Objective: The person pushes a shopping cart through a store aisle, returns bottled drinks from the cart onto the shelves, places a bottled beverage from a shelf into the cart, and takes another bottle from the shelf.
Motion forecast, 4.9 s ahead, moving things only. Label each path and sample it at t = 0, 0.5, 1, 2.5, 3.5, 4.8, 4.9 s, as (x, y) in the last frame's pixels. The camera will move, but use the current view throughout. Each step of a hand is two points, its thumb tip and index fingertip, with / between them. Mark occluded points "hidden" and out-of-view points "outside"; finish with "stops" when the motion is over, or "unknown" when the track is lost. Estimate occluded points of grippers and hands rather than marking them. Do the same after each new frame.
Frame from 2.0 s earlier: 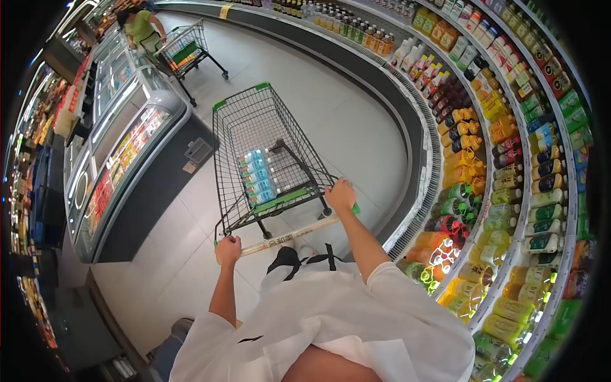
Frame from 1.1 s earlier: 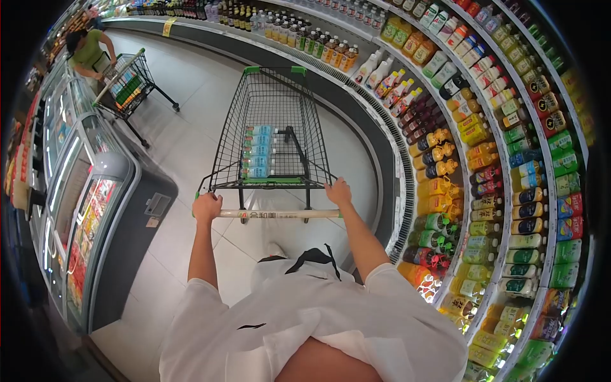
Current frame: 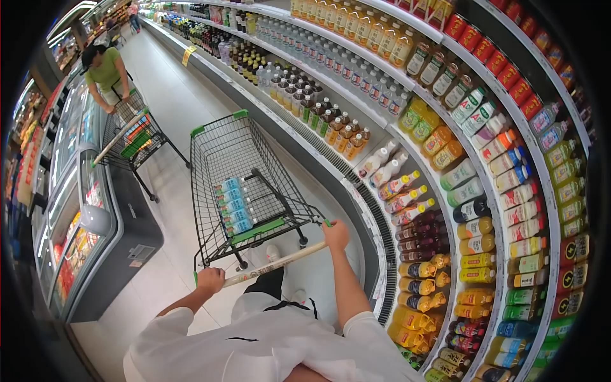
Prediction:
black wire shopping cart with green trim: (244, 191) (229, 155) (232, 124) (202, 71) (171, 57) (146, 45) (145, 44)
left hand: (222, 272)/(218, 277) (241, 223)/(239, 230) (240, 178)/(236, 179) (173, 101)/(168, 107) (156, 81)/(151, 88) (134, 60)/(131, 65) (133, 59)/(130, 64)
right hand: (325, 224)/(332, 226) (316, 161)/(324, 162) (313, 129)/(316, 129) (245, 82)/(252, 79) (209, 54)/(212, 53) (171, 40)/(174, 39) (169, 39)/(172, 38)

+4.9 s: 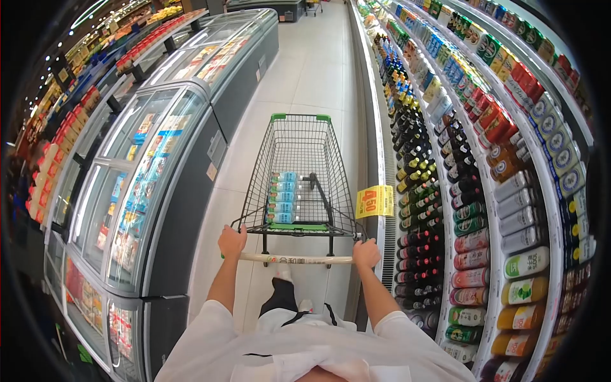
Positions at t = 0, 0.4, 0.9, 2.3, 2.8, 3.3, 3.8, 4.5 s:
black wire shopping cart with green trim: (299, 183) (302, 129) (317, 90) (338, 36) (343, 30) (340, 22) (340, 17) (342, 13)
left hand: (244, 226)/(231, 232) (252, 161)/(239, 166) (277, 113)/(264, 116) (310, 41)/(304, 44) (317, 34)/(310, 36) (317, 25)/(310, 27) (321, 19)/(315, 20) (324, 14)/(319, 14)
right hand: (361, 243)/(369, 245) (355, 183)/(363, 189) (365, 133)/(369, 138) (364, 57)/(367, 60) (366, 47)/(368, 49) (359, 37)/(362, 39) (359, 29)/(360, 31) (357, 23)/(358, 24)

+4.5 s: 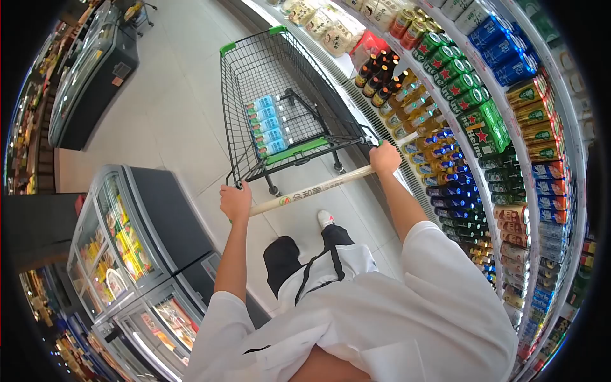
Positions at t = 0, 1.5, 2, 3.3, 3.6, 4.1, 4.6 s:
black wire shopping cart with green trim: (284, 109) (225, 127) (185, 129) (64, 195) (57, 223) (60, 281) (111, 352)
left hand: (244, 182)/(227, 190) (182, 143)/(175, 137) (155, 125)/(152, 118) (69, 127)/(74, 117) (60, 146)/(65, 132) (45, 175)/(50, 153) (65, 228)/(67, 193)
right hand: (378, 150)/(382, 151) (248, 210)/(251, 218) (179, 214)/(182, 222) (78, 249)/(79, 256) (76, 269)/(75, 273) (70, 282)/(74, 281) (92, 313)/(93, 308)

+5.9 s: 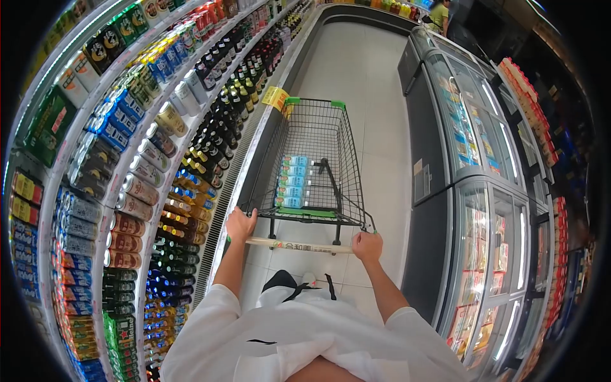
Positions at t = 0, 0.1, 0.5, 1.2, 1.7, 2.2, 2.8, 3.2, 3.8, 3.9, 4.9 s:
black wire shopping cart with green trim: (309, 169) (313, 157) (319, 118) (334, 75) (338, 56) (332, 39) (330, 29) (331, 23) (331, 14) (331, 13) (338, 9)
left hand: (256, 211)/(239, 214) (258, 194)/(243, 197) (262, 132)/(249, 136) (294, 80)/(282, 85) (304, 60)/(294, 65) (306, 39)/(297, 43) (303, 28)/(296, 26) (306, 22)/(299, 21) (312, 12)/(307, 11) (312, 11)/(307, 10) (321, 4)/(316, 2)
right hand: (360, 234)/(362, 241) (360, 219)/(361, 226) (349, 166)/(350, 173) (365, 100)/(366, 106) (369, 72)/(371, 76) (364, 50)/(366, 50) (356, 41)/(360, 42) (356, 32)/(359, 33) (356, 22)/(359, 23) (355, 21)/(358, 23) (358, 14)/(362, 14)

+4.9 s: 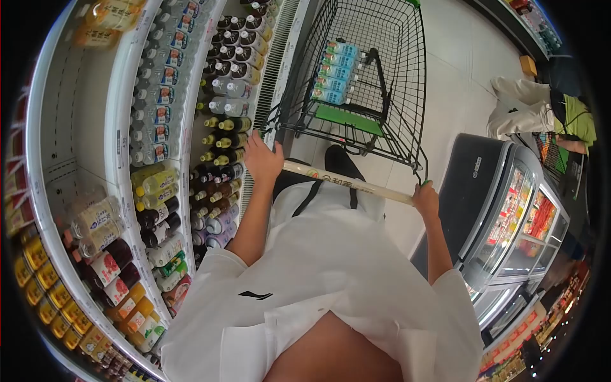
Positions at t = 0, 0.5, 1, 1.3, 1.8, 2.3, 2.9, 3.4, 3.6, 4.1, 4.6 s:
black wire shopping cart with green trim: (358, 86) (352, 68) stops
blue-label coconut water bottle: (329, 96) (329, 96) (331, 94) (331, 97) (333, 99) (340, 95) (200, 104) (96, 157) (80, 165) (89, 156) (89, 156)
left hand: (276, 143)/(254, 131) (314, 107)/(308, 91) (322, 93)/(314, 87) (322, 98)/(314, 87) (322, 92)/(316, 89) (338, 88)/(332, 95) (199, 111)/(219, 101) (108, 174)/(114, 167) (107, 175)/(95, 180) (108, 159)/(96, 166) (109, 157)/(96, 165)
right hand: (415, 187)/(425, 189) (397, 110)/(401, 122) (349, 96)/(350, 98) (345, 102)/(347, 101) (345, 106)/(349, 105) (342, 89)/(352, 87) (175, 117)/(168, 102) (97, 181)/(76, 157) (83, 183)/(70, 160) (91, 175)/(85, 159) (90, 175)/(85, 160)

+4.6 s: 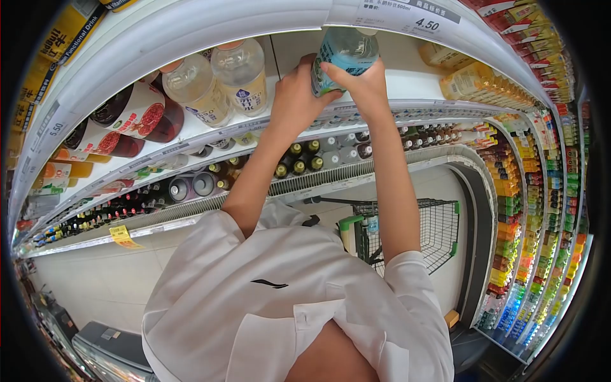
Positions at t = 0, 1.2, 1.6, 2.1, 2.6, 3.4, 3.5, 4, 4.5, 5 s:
left hand: (338, 96)/(315, 57) (335, 94)/(313, 57) (335, 94)/(312, 56) (334, 92)/(312, 57) (334, 92)/(311, 57) (334, 93)/(312, 56) (333, 92)/(312, 56) (334, 90)/(313, 55) (374, 172)/(375, 168) (390, 247)/(388, 244)
right hand: (323, 67)/(338, 46) (322, 66)/(340, 44) (321, 66)/(338, 44) (321, 65)/(339, 42) (319, 64)/(335, 43) (319, 63)/(336, 41) (320, 64)/(336, 42) (335, 96)/(374, 77) (378, 235)/(374, 237) (387, 262)/(385, 260)

